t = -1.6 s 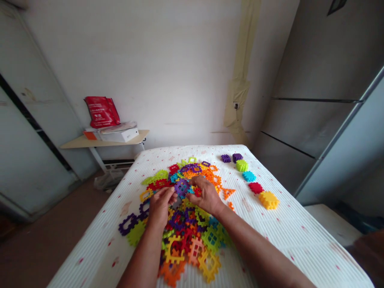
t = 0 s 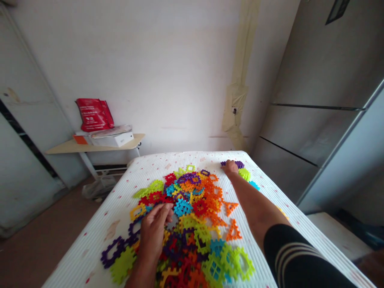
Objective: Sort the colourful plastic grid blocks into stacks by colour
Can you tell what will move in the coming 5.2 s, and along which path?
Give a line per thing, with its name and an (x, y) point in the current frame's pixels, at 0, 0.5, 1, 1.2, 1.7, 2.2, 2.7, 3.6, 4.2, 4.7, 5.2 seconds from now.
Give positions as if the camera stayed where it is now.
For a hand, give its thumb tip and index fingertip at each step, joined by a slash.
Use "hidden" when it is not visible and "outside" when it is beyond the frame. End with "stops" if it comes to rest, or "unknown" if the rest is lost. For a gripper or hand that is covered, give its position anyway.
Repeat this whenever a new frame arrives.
purple square frame block: (188, 177) (188, 177) (187, 178) (188, 185) (184, 210) (178, 207) (177, 207) (211, 167) stops
purple square frame block: (205, 172) (205, 172) (205, 172) (205, 172) (205, 172) (205, 172) (205, 172) (205, 172) (204, 173) (198, 181) (176, 204)
right hand: (223, 167)/(226, 164) (200, 166)/(202, 165) (186, 180)/(190, 179) (196, 179)/(190, 189) (187, 197)/(185, 212) (179, 210)/(184, 200) (176, 217)/(179, 204) (211, 170)/(213, 167) (203, 177)/(204, 175) (200, 184)/(197, 182) (185, 207)/(180, 194)

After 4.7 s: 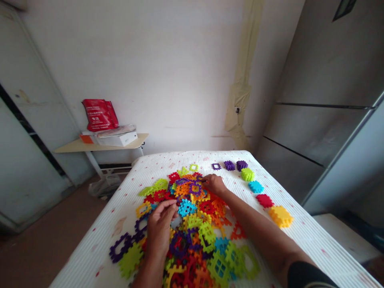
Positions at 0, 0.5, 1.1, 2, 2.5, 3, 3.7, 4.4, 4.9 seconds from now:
purple square frame block: (202, 179) (182, 202) (174, 204) (216, 164) stops
purple cut-out grid block: (196, 189) (196, 189) (196, 189) (196, 189) (196, 189) (196, 189) (195, 187) (188, 182) (176, 201)
left hand: (175, 205)/(175, 202) (172, 201)/(175, 202) (167, 204)/(166, 191) (168, 201)/(163, 193) (168, 201)/(163, 194) (169, 201)/(164, 195) (171, 202)/(167, 197) (173, 202)/(172, 199) (169, 202)/(171, 201)
right hand: (204, 183)/(201, 181) (191, 205)/(185, 192) (185, 205)/(184, 194) (214, 168)/(219, 164) (215, 168)/(219, 165) (214, 168)/(218, 165) (189, 188)/(199, 183) (184, 187)/(185, 186) (174, 208)/(172, 198)

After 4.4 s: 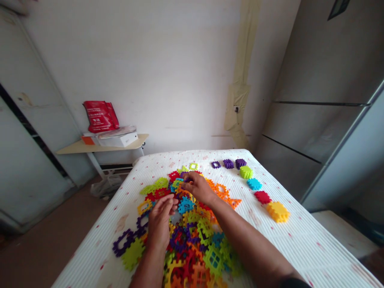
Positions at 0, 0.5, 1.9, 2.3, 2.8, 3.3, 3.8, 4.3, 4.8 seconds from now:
purple cut-out grid block: (185, 178) (176, 194) (173, 189) (215, 162) stops
left hand: (172, 199)/(172, 196) (169, 199)/(171, 198) (162, 197)/(158, 193) (161, 199)/(159, 196) (163, 199)/(161, 197) (155, 199)/(154, 196) (172, 180)/(174, 178) (188, 174)/(186, 171) (189, 174)/(186, 170)
right hand: (183, 185)/(184, 183) (174, 204)/(172, 195) (176, 196)/(178, 185) (215, 165)/(219, 163) (215, 166)/(217, 163) (210, 175)/(211, 169) (216, 181)/(216, 184) stops

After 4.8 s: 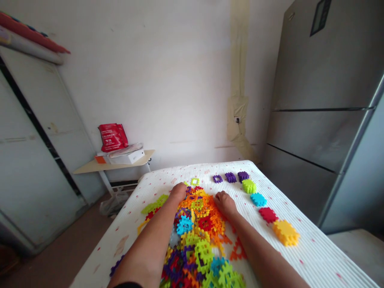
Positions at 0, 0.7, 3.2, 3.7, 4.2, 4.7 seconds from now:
purple lattice grid block: (187, 190) (191, 193) (228, 175) stops
purple cut-out grid block: (120, 268) (120, 268) (120, 268) (119, 267) (130, 228) (166, 212)
left hand: (189, 190)/(187, 186) (186, 188)/(188, 182) (93, 271)/(98, 263) (120, 281)/(124, 265) (119, 239)/(125, 226) (158, 218)/(164, 209)
right hand: (216, 197)/(216, 201) (197, 202)/(197, 189) (228, 179)/(232, 176) (214, 179)/(216, 174) (195, 194)/(195, 190) (171, 225)/(168, 208)

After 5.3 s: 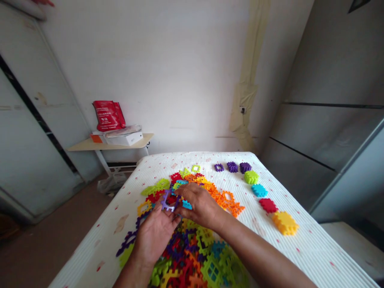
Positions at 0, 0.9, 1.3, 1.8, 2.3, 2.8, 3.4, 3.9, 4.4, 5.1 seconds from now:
purple cut-out grid block: (171, 201) (219, 165) stops
purple lattice grid block: hidden (158, 208) (158, 208) (158, 208) (158, 208) (156, 209) (153, 208) (159, 203) (165, 204) (230, 162)
left hand: (161, 204)/(168, 191) (122, 207)/(115, 202) (121, 208)/(114, 203) (145, 223)/(147, 215) (150, 221)/(156, 218) (149, 222)/(155, 219) (149, 213)/(152, 212) (152, 208)/(150, 204) (159, 208)/(154, 200) (143, 205)/(137, 198)
right hand: (178, 210)/(171, 196) (218, 169)/(222, 167) (218, 169)/(221, 168) (217, 170)/(222, 168) (214, 173)/(215, 168) (210, 176)/(211, 172) (208, 176)/(208, 174) (173, 208)/(172, 195) (166, 219)/(169, 200) (229, 164)/(233, 162)

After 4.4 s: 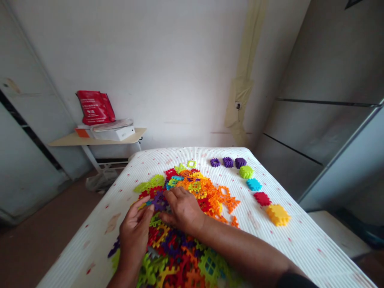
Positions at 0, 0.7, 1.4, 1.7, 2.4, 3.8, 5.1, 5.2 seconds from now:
purple lattice grid block: (160, 201) (226, 157) (227, 159) stops
purple square frame block: (137, 219) (137, 219) (137, 219) (138, 221) (147, 206) (214, 158) (214, 162) (214, 162)
purple toothed grid block: (114, 249) hidden hidden hidden hidden hidden (123, 238) (124, 241)
left hand: (153, 205)/(148, 197) (136, 202)/(130, 196) (129, 206)/(127, 202) (133, 230)/(140, 222) (142, 205)/(142, 201) (139, 203)/(141, 203) (125, 238)/(126, 234) (122, 239)/(125, 237)
right hand: (161, 216)/(164, 196) (225, 159)/(229, 157) (225, 161)/(229, 158) (215, 157)/(219, 151) (172, 195)/(169, 188) (213, 163)/(217, 159) (208, 167)/(209, 162) (207, 168)/(207, 164)

